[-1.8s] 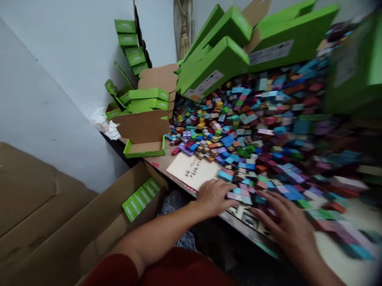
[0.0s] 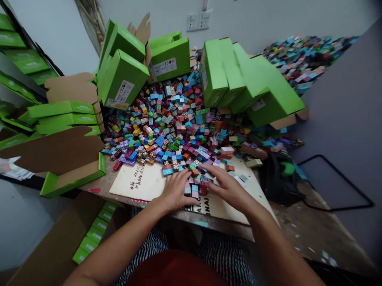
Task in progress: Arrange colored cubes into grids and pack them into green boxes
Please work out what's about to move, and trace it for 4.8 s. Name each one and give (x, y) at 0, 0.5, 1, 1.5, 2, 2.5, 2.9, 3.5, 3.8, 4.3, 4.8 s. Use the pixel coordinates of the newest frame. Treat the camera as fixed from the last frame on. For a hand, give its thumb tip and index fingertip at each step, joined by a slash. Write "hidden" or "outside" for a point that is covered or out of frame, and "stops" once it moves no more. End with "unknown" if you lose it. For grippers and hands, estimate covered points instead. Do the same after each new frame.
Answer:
bunch of pastel colored cubes: (196, 185) (205, 184) (197, 177) (202, 179) (202, 179) (200, 178) (199, 185) (205, 187) (202, 185) (199, 187) (199, 184)
left hand: (197, 201)/(192, 173) (204, 200)/(202, 174) (197, 189)/(196, 171) (201, 191)/(199, 172) (203, 194)/(200, 173) (201, 192)/(200, 166) (199, 200)/(199, 174) (197, 199)/(199, 176) (198, 200)/(198, 173) (195, 200)/(198, 169) (196, 199)/(199, 172)
right hand: (200, 182)/(194, 166) (221, 185)/(215, 175) (207, 183)/(200, 173) (212, 189)/(206, 183) (203, 191)/(201, 171) (199, 186)/(200, 166) (198, 195)/(198, 171) (212, 200)/(211, 173) (211, 191)/(205, 174) (205, 200)/(200, 172) (203, 192)/(201, 173)

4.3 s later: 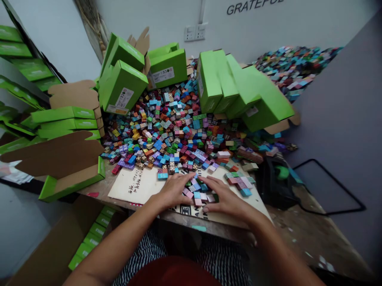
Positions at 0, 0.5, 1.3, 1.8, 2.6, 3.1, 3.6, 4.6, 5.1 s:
bunch of pastel colored cubes: (196, 191) (196, 188) (194, 184) (186, 187) (198, 184) (214, 190) (210, 194) (207, 199) (208, 198)
cluster of pink, green and blue cubes: (241, 183) (241, 183) (241, 183) (241, 183) (241, 183) (241, 183) (241, 183) (212, 178) hidden
left hand: (193, 205)/(195, 173) (193, 203)/(196, 177) (193, 189)/(195, 175) (182, 203)/(176, 179) (191, 193)/(194, 176) (217, 203)/(215, 179) (212, 204)/(214, 185) (201, 209)/(205, 197) (202, 209)/(205, 198)
right hand: (202, 204)/(198, 176) (200, 196)/(198, 177) (195, 193)/(191, 170) (200, 193)/(199, 172) (201, 193)/(197, 175) (230, 206)/(226, 192) (226, 193)/(214, 184) (209, 183)/(202, 174) (199, 180)/(191, 174)

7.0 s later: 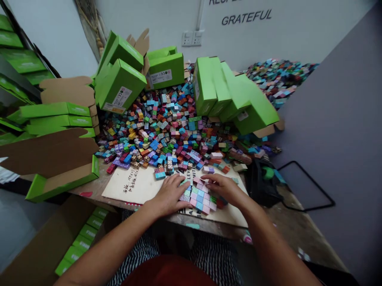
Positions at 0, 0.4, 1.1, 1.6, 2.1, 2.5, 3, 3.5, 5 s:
bunch of pastel colored cubes: (200, 197) (200, 198) (207, 201) (213, 198) (208, 195) (204, 194) stops
left hand: (192, 207)/(191, 183) (195, 209)/(198, 189) (200, 209)/(201, 192) (211, 213)/(214, 190) (206, 213)/(210, 186) (206, 211)/(209, 184) (204, 208)/(208, 184) (205, 209)/(208, 186) (206, 211)/(210, 190)
right hand: (206, 185)/(200, 180) (199, 183)/(192, 175) (213, 189)/(202, 178) (225, 208)/(220, 191) (216, 202)/(211, 184) (209, 200)/(204, 178) (209, 200)/(207, 188) (215, 205)/(211, 186) (211, 201)/(204, 184)

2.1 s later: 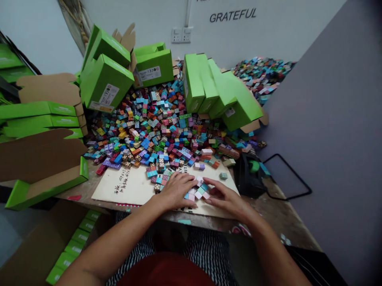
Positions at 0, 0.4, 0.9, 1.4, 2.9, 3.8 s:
right hand: (205, 197)/(201, 180) (199, 196)/(195, 174) (200, 196)/(197, 184) (205, 200)/(201, 182) (201, 197)/(194, 181) (204, 198)/(201, 180)

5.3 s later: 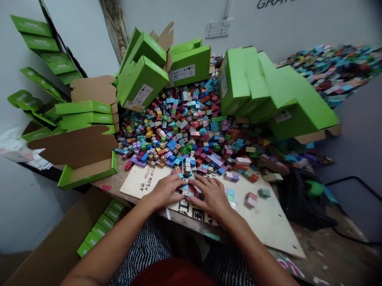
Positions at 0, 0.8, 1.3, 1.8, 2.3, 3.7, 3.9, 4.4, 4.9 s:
bunch of pastel colored cubes: (200, 193) (204, 199) (203, 200) (203, 199) (203, 201) stops
small block of blue and pink cubes: (177, 173) (177, 173) (177, 173) (177, 175) (175, 201) (187, 200) (186, 202) (187, 199) hidden
pink and orange cube pair: hidden hidden hidden hidden hidden (173, 197) (154, 177) stops
left hand: (183, 194)/(188, 184) (186, 194)/(190, 183) (183, 199)/(188, 195) (178, 184)/(178, 176) (178, 211)/(175, 194) (172, 202)/(173, 191) (164, 189)/(163, 170) (191, 217)/(194, 182) (192, 226)/(193, 186)
right hand: (189, 196)/(189, 182) (192, 208)/(190, 186) (191, 208)/(189, 188) (192, 207)/(189, 186) (191, 205)/(190, 187) (185, 207)/(184, 190) (190, 207)/(189, 184) (218, 218)/(215, 197) (211, 214)/(209, 191)

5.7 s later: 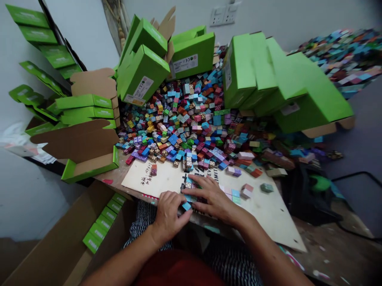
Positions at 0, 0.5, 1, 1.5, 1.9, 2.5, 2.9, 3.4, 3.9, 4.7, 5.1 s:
bunch of pastel colored cubes: (206, 198) (212, 201) (208, 196) (205, 200) (201, 198) (197, 194) (199, 197) (200, 199) (196, 198) (194, 198) (198, 198)
left hand: (189, 209)/(185, 206) (202, 177)/(204, 165) (197, 215)/(203, 179) (195, 219)/(197, 186) (207, 222)/(209, 200) (204, 220)/(206, 201) (181, 195)/(182, 178) (184, 211)/(189, 175) (182, 210)/(187, 177) (181, 207)/(181, 186) (193, 203)/(191, 184)
right hand: (192, 204)/(182, 192) (211, 168)/(208, 160) (221, 209)/(221, 186) (199, 172)/(196, 162) (193, 165)/(189, 161) (187, 176)/(179, 174) (214, 175)/(209, 174) (219, 209)/(215, 192) (216, 197)/(210, 188) (189, 168)/(181, 166) unknown

